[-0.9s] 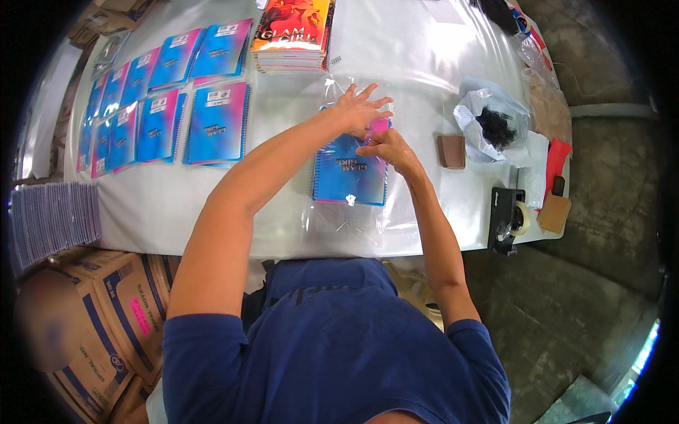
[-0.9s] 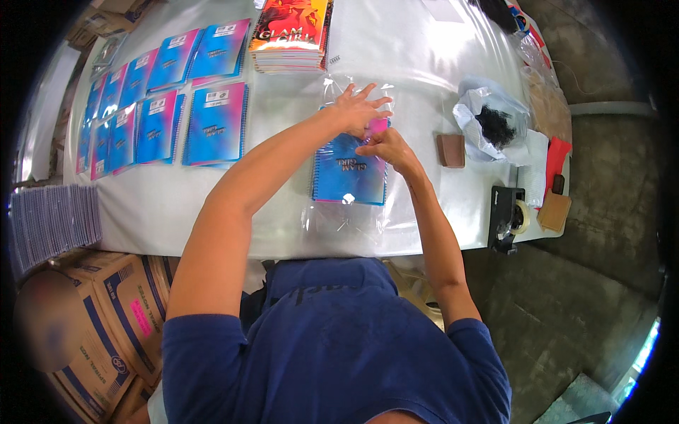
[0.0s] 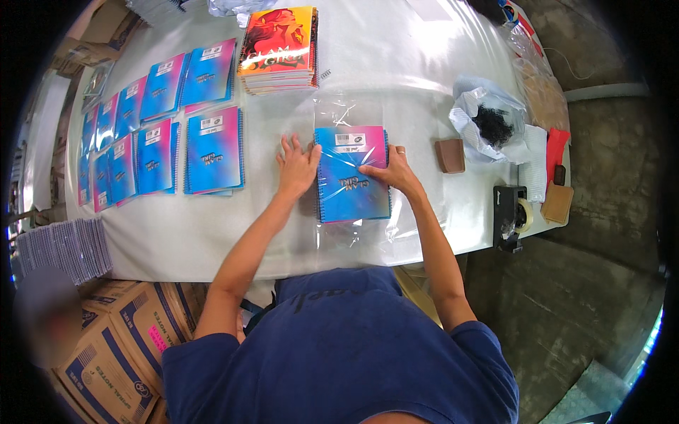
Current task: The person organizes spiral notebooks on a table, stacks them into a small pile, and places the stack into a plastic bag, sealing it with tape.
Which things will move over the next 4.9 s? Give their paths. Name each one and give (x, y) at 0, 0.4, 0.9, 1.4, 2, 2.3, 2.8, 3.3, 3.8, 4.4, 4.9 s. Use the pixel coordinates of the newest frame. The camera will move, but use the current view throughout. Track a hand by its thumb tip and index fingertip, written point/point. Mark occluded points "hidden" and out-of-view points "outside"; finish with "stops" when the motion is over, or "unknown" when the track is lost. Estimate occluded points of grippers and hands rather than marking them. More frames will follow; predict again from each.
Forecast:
plastic-wrapped stack of blue and pink spiral notebooks: (352, 175) (355, 186) (356, 183) (357, 184) (358, 186) (357, 184) (355, 184) (363, 184) (353, 185) (360, 188) (350, 177)
left hand: (321, 153)/(305, 144) (336, 192)/(329, 149) (319, 166)/(304, 118) (311, 168)/(288, 120) (316, 210)/(303, 165) (316, 209)/(307, 168) (320, 208)/(321, 170) (336, 199)/(319, 169) (341, 189)/(344, 151) (365, 181)/(360, 156) (331, 185)/(333, 158)
right hand: (358, 172)/(382, 146) (372, 200)/(394, 153) (381, 210)/(394, 154) (388, 216)/(397, 148) (396, 214)/(406, 162) (402, 196)/(408, 137) (420, 120)/(418, 108) (388, 226)/(404, 156) (391, 211)/(436, 155) (379, 194)/(409, 145) (373, 179)/(392, 160)

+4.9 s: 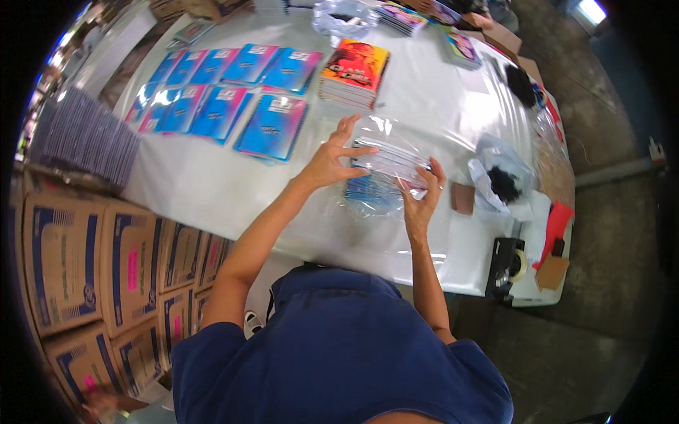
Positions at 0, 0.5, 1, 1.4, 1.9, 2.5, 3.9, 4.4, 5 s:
left hand: (365, 176)/(374, 152) (369, 181)/(382, 157) (370, 180)/(380, 154) (374, 169)/(382, 154) (377, 162)/(390, 137) (380, 154)/(386, 148) (369, 172)/(376, 153) (375, 161)/(383, 141) (380, 154)/(386, 153)
right hand: (398, 181)/(417, 169) (456, 152)/(436, 132) (393, 198)/(407, 174) (404, 181)/(408, 174) (403, 167)/(415, 162) (405, 164)/(408, 159) (396, 180)/(408, 176) (402, 169)/(413, 165) (405, 168)/(406, 160)

